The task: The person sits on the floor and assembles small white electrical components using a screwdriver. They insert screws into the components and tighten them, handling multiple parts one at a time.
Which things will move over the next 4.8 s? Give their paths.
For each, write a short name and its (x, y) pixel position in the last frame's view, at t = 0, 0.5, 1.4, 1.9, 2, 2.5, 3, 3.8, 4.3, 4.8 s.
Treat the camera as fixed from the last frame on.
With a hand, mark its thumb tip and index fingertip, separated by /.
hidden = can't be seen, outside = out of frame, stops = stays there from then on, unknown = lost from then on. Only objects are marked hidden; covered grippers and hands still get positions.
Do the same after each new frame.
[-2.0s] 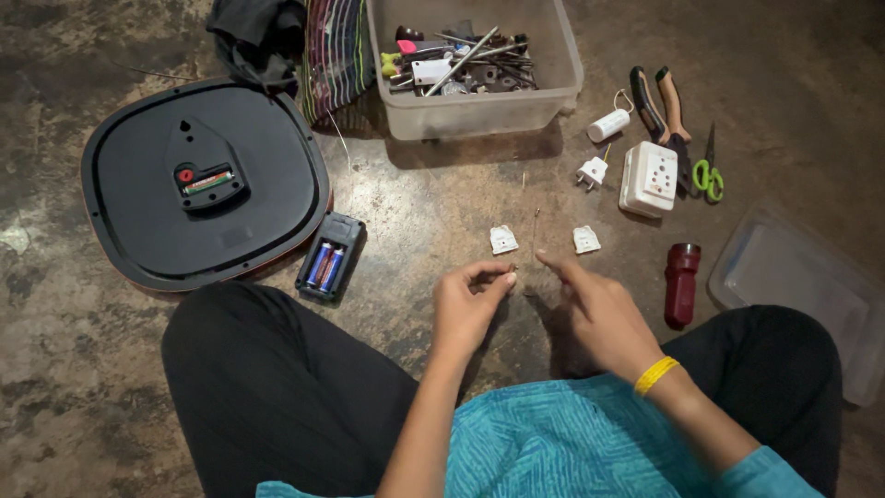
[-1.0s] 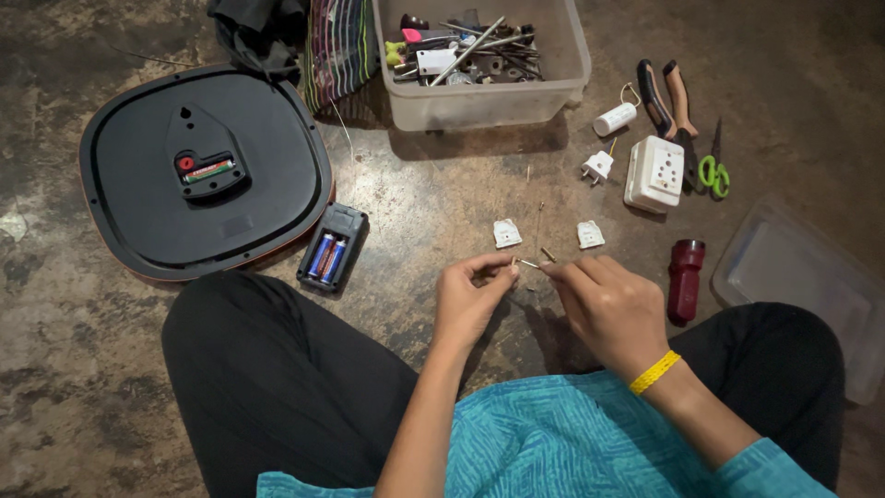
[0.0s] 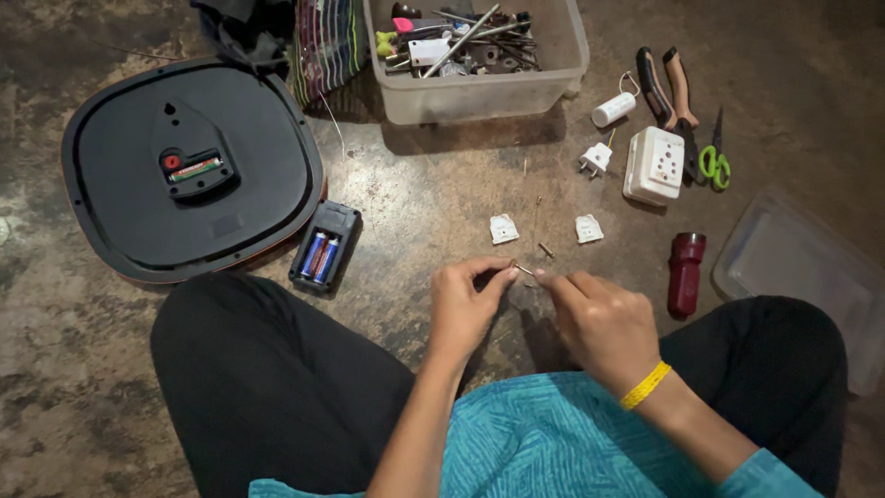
screwdriver with amber handle: (542, 279) (551, 293) (601, 268) (633, 240) stops
small brass plug pin: (513, 264) (513, 267) (492, 261) (507, 267) (509, 264) (509, 257) (505, 262) (506, 257) (516, 253) (521, 251)
left hand: (513, 270)/(508, 261) (511, 271)/(506, 261) (495, 265)/(491, 258) (502, 265)/(497, 250) (506, 264)/(499, 250) (505, 263)/(501, 245) (491, 266)/(495, 250) (495, 262)/(491, 240) (508, 253)/(498, 218) (513, 258)/(503, 225)
right hand: (558, 301)/(544, 282) (551, 292)/(544, 280) (605, 278)/(602, 253) (523, 272)/(521, 269) (518, 272)/(515, 269) (520, 257)/(519, 259) (516, 251)/(529, 248) (549, 268)/(556, 261) (520, 258)/(528, 254) (526, 256)/(534, 254)

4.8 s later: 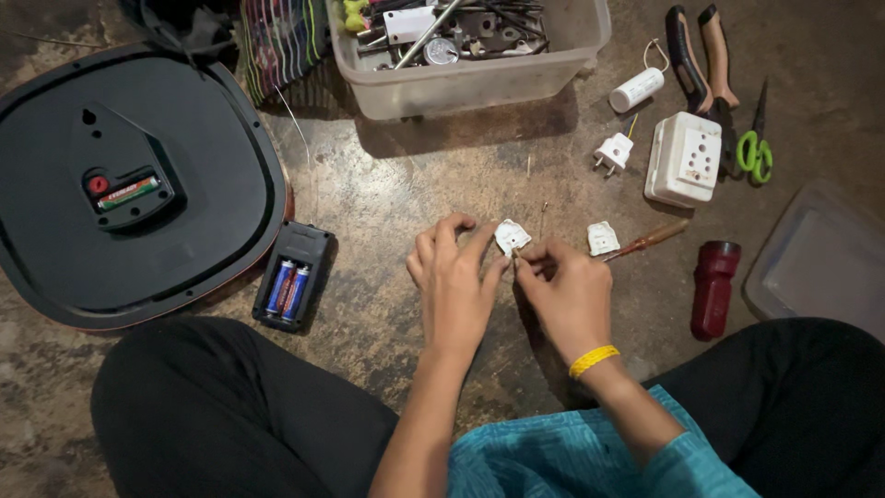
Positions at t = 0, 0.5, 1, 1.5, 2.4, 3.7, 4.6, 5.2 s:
white plug casing half: (512, 237) (517, 232) (550, 232) (551, 233) (528, 220) stops
small brass plug pin: (516, 256) (521, 253) (544, 249) (548, 250) (532, 240) stops
small brass plug pin: (544, 248) (544, 248) (544, 248) (544, 248) (544, 248) (491, 260) (505, 255) (506, 249)
left hand: (506, 264)/(495, 226) (504, 257)/(501, 222) (532, 251)/(536, 220) (540, 248)/(533, 222) (526, 240)/(511, 208) (496, 267)/(502, 256) (488, 256)/(487, 251) (493, 263)/(485, 234)
right hand: (521, 261)/(531, 258) (522, 257)/(532, 254) (543, 256)/(550, 255) (542, 252)/(551, 258) (603, 268)/(604, 251) (543, 294)/(549, 273) (538, 278)/(535, 274) (536, 270)/(531, 260)

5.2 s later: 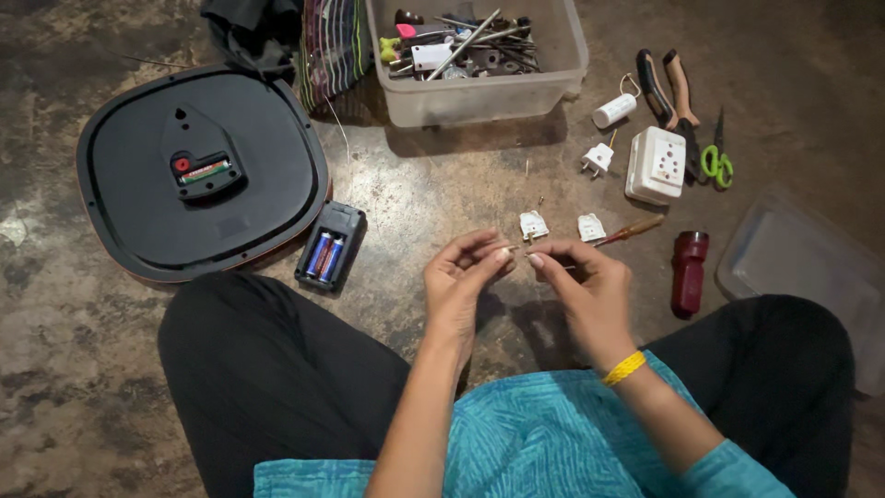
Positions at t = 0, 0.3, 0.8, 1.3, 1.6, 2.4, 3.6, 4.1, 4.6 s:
small brass plug pin: (512, 249) (521, 246) (526, 252) (528, 254) (528, 253) (532, 253) stops
left hand: (502, 254)/(495, 232) (511, 257)/(513, 239) (524, 267)/(524, 244) (520, 263)/(521, 250) (523, 262)/(526, 245) (526, 263)/(527, 247) stops

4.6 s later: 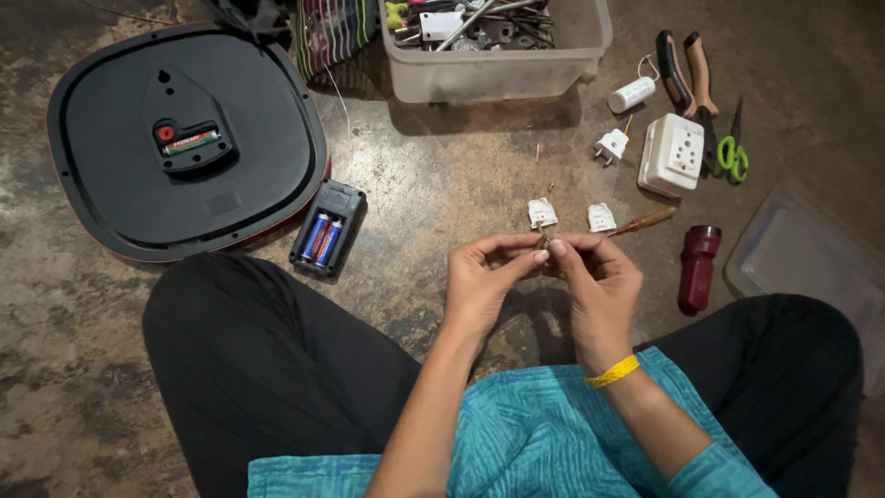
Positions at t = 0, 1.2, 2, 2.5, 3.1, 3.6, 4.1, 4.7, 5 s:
left hand: (537, 255)/(537, 236) (523, 243)/(523, 229) (536, 256)/(531, 243) stops

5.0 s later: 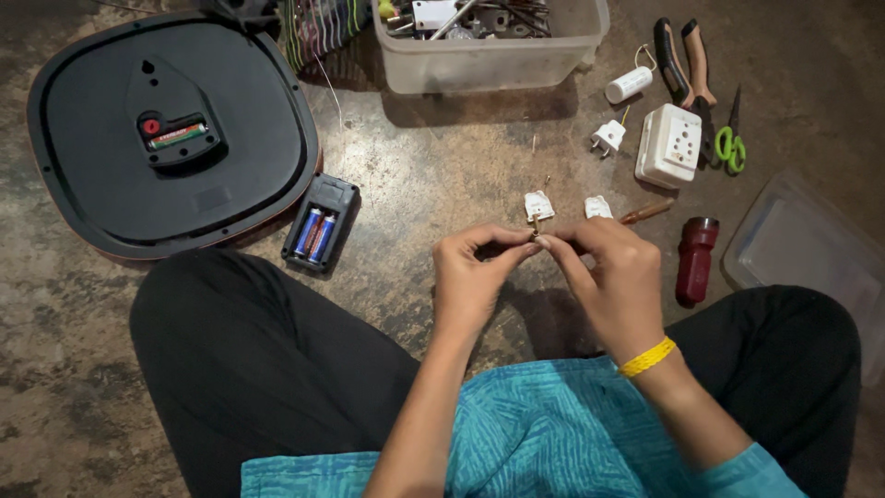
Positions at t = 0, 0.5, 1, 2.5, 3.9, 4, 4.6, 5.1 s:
small brass plug pin: (534, 238) (541, 245) (543, 246) (548, 253) (553, 261) (552, 262) (552, 256) (549, 250)
left hand: (531, 247)/(530, 235) (537, 255)/(533, 243) (539, 258)/(537, 247) (540, 265)/(540, 248) (547, 270)/(544, 253) (547, 269)/(545, 252) (547, 266)/(544, 253) (543, 261)/(540, 245)
right hand: (547, 239)/(553, 231) (555, 243)/(554, 238) (552, 257)/(555, 242) (562, 255)/(572, 248) (561, 255)/(567, 262) (565, 253)/(566, 261) (561, 258)/(568, 248) (565, 256)/(565, 248)

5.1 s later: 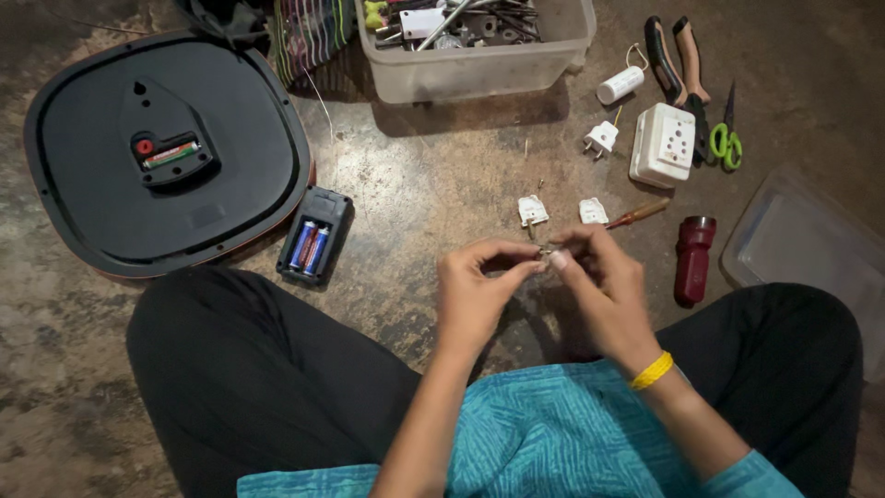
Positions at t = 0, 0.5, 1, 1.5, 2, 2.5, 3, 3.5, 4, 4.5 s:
screwdriver with amber handle: (632, 216) (632, 216) (632, 216) (632, 216) (632, 216) (632, 216) (629, 227) (610, 252) (582, 252) (577, 252)
small brass plug pin: (545, 253) (550, 270) (551, 266) (551, 272) (553, 268) (561, 277) (535, 249) (522, 236) stops
left hand: (538, 264)/(536, 248) (540, 277)/(540, 261) (544, 277)/(541, 259) (543, 281)/(541, 265) (550, 282)/(548, 265) (555, 286)/(549, 267) (532, 267)/(534, 247) (519, 249)/(519, 238) (524, 249)/(522, 239) (526, 250)/(524, 242)
right hand: (561, 258)/(561, 250) (568, 278)/(560, 260) (559, 278)/(567, 262) (561, 275)/(565, 272) (561, 268)/(571, 255) (572, 256)/(566, 283) (623, 244)/(632, 225) (601, 262)/(590, 232) (584, 260)/(572, 243) (583, 258)/(565, 241)

